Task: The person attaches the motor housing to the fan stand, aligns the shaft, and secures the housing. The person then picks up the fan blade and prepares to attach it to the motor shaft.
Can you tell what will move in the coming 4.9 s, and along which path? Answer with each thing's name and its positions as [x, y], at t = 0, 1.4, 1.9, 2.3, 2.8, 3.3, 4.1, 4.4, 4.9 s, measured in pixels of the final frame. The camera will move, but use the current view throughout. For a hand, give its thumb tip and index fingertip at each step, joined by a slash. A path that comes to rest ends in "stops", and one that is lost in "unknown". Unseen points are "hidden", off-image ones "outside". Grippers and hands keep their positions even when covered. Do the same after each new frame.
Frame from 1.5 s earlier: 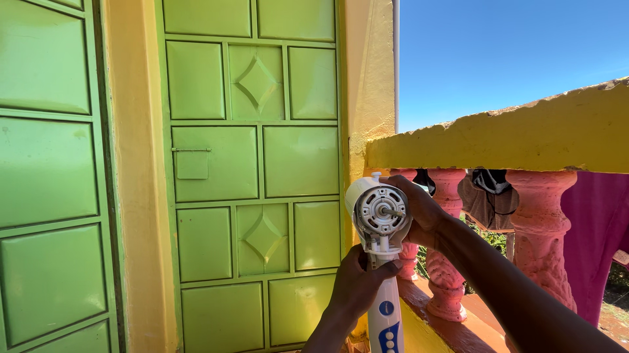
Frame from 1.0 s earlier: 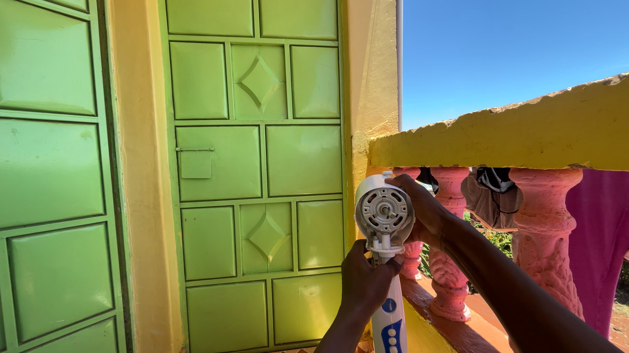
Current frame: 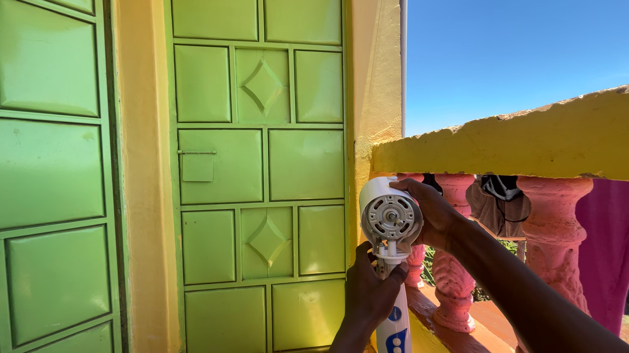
white fan motor housing: [388, 209] [385, 213] [384, 216] [383, 216] [388, 217] [403, 214] [401, 218] stops
white fan stand with blue buttons: [393, 308] [392, 314] [391, 317] [387, 317] [393, 319] [408, 320] [401, 328] [397, 329] [397, 322]
left hand: [405, 265]/[377, 244] [407, 273]/[371, 226] [406, 275]/[382, 244] [401, 270]/[378, 240] [406, 272]/[396, 264] [431, 284]/[402, 265] [432, 292]/[396, 271] [423, 284]/[354, 248] [361, 268]/[362, 259]
right hand: [395, 184]/[381, 202] [395, 186]/[375, 199] [386, 183]/[371, 210] [391, 184]/[372, 205] [403, 185]/[384, 198] [415, 187]/[394, 200] [412, 196]/[392, 207] [408, 192]/[388, 204] [406, 188]/[385, 199]

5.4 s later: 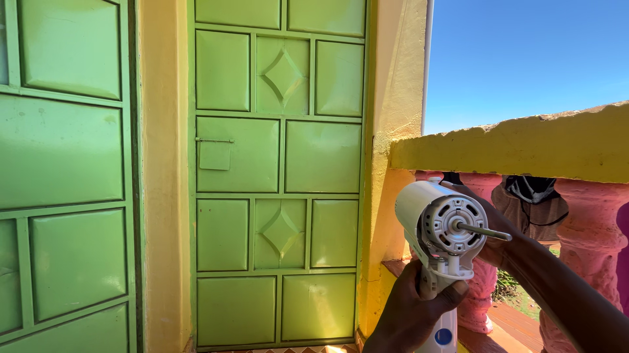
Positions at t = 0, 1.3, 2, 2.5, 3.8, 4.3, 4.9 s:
white fan motor housing: [437, 219] [421, 205] [426, 220] [427, 218] [391, 214] [408, 220] [441, 209]
white fan stand with blue buttons: [439, 322] [410, 301] [410, 317] [413, 321] [385, 318] [396, 323] [412, 305]
left hand: [464, 284]/[445, 259] [395, 248]/[405, 241] [388, 261]/[389, 239] [421, 277]/[386, 241] [402, 287]/[385, 261] [416, 296]/[393, 264] [443, 266]/[396, 238]
right hand: [451, 192]/[423, 202] [451, 182]/[434, 185] [434, 238]/[438, 207] [433, 243]/[440, 213] [396, 247]/[413, 177] [420, 253]/[436, 178] [464, 246]/[474, 181]

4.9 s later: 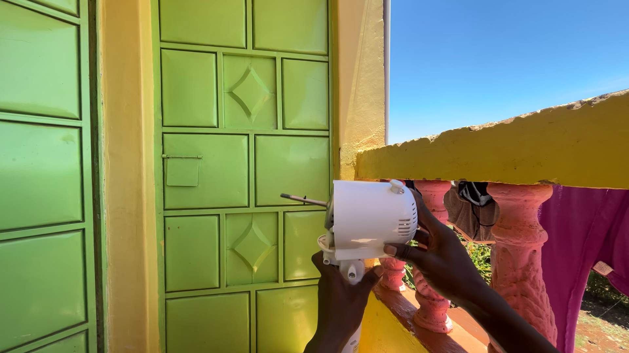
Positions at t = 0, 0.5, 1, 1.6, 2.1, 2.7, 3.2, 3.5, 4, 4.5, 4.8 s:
white fan motor housing: [372, 217] [349, 222] [335, 220] [330, 224] [337, 221] [329, 229] [339, 202] [347, 196] [324, 219] [322, 217] [337, 213]
white fan stand with blue buttons: [352, 309] [344, 311] [337, 306] [335, 307] [334, 302] [328, 303] [355, 302] [360, 293] [341, 300] [339, 299] [347, 295]
left hand: [378, 270]/[338, 246] [354, 282]/[332, 255] [345, 283]/[324, 251] [340, 284]/[335, 260] [340, 301]/[347, 282] [342, 308]/[331, 276] [367, 284]/[368, 277] [359, 282]/[370, 259] [337, 297]/[350, 275] [316, 212]/[300, 220] [320, 195]/[342, 202]
right hand: [390, 250]/[401, 190] [364, 259]/[388, 195] [351, 248]/[367, 186] [331, 261]/[363, 196] [310, 251]/[365, 192] [326, 269]/[345, 198] [339, 256]/[371, 180] [376, 237]/[395, 172] [399, 233]/[399, 206] [387, 214]/[391, 211] [386, 210]/[398, 216]

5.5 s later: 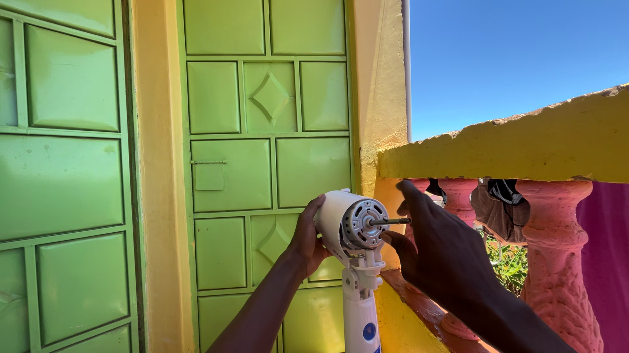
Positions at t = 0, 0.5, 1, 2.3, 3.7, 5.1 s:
white fan motor housing: [350, 224] [350, 225] [352, 223] [343, 226] [352, 223] [377, 204]
white fan stand with blue buttons: [361, 314] [357, 314] [358, 311] [350, 315] [357, 313] [376, 295]
left hand: [319, 197]/[340, 198] [318, 197]/[342, 197] [320, 195]/[351, 196] [303, 212]/[336, 206] [312, 209]/[345, 208] [340, 226]/[379, 248]
right hand: [390, 236]/[399, 202] [367, 279]/[379, 271] [364, 277]/[387, 266] [352, 293]/[376, 250] [352, 286]/[366, 263] [349, 294]/[377, 285]

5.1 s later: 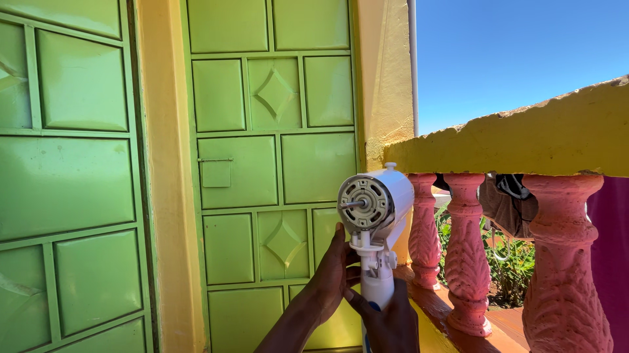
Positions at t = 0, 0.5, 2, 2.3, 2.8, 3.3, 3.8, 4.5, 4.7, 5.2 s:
white fan motor housing: [377, 202] [376, 217] [368, 227] [392, 227] [380, 230] [377, 232] [362, 231] [396, 237] [402, 238] [388, 236]
white fan stand with blue buttons: [376, 293] [359, 313] [365, 329] [380, 330] [370, 332] [369, 333] [362, 332] [380, 334] [385, 334] [376, 333]
left hand: [338, 224]/[379, 246] [365, 270]/[365, 261] [385, 293]/[370, 275] [393, 295]/[353, 257] [387, 292]/[336, 241] [387, 294]/[345, 248] [379, 296]/[341, 255] [407, 294]/[361, 259] [414, 296]/[362, 259] [396, 299]/[351, 254]
right hand: [349, 292]/[378, 282] [353, 310]/[363, 289] [374, 237]/[394, 177] [409, 238]/[410, 184] [386, 256]/[404, 187] [372, 250]/[399, 190] [354, 257]/[386, 186] [408, 280]/[428, 200] [408, 273]/[440, 199] [401, 269]/[423, 195]

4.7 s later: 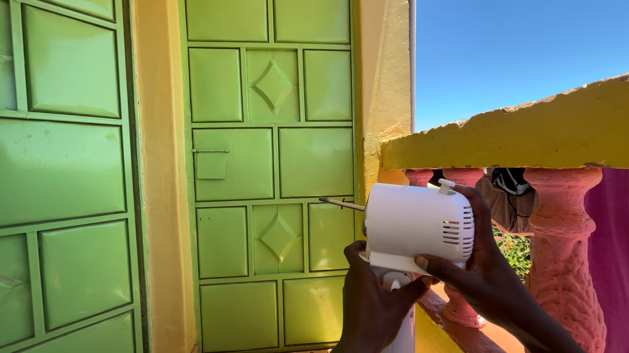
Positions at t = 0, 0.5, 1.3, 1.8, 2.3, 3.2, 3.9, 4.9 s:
white fan motor housing: [418, 225] [404, 222] [393, 214] [386, 216] [397, 218] [394, 225] [404, 220] [395, 213]
white fan stand with blue buttons: [403, 318] [392, 317] [384, 309] [375, 307] [386, 311] [383, 313] [390, 308] [386, 303]
left hand: [433, 280]/[377, 245] [412, 284]/[365, 240] [404, 279]/[360, 240] [398, 273]/[357, 238] [407, 280]/[363, 240] [401, 280]/[360, 241] [404, 292]/[354, 234] [396, 287]/[354, 239]
right hand: [425, 258]/[455, 187] [419, 253]/[438, 182] [406, 223]/[422, 173] [398, 243]/[413, 180] [410, 232]/[423, 179] [408, 261]/[430, 185] [435, 233]/[440, 187] [423, 214]/[399, 215]

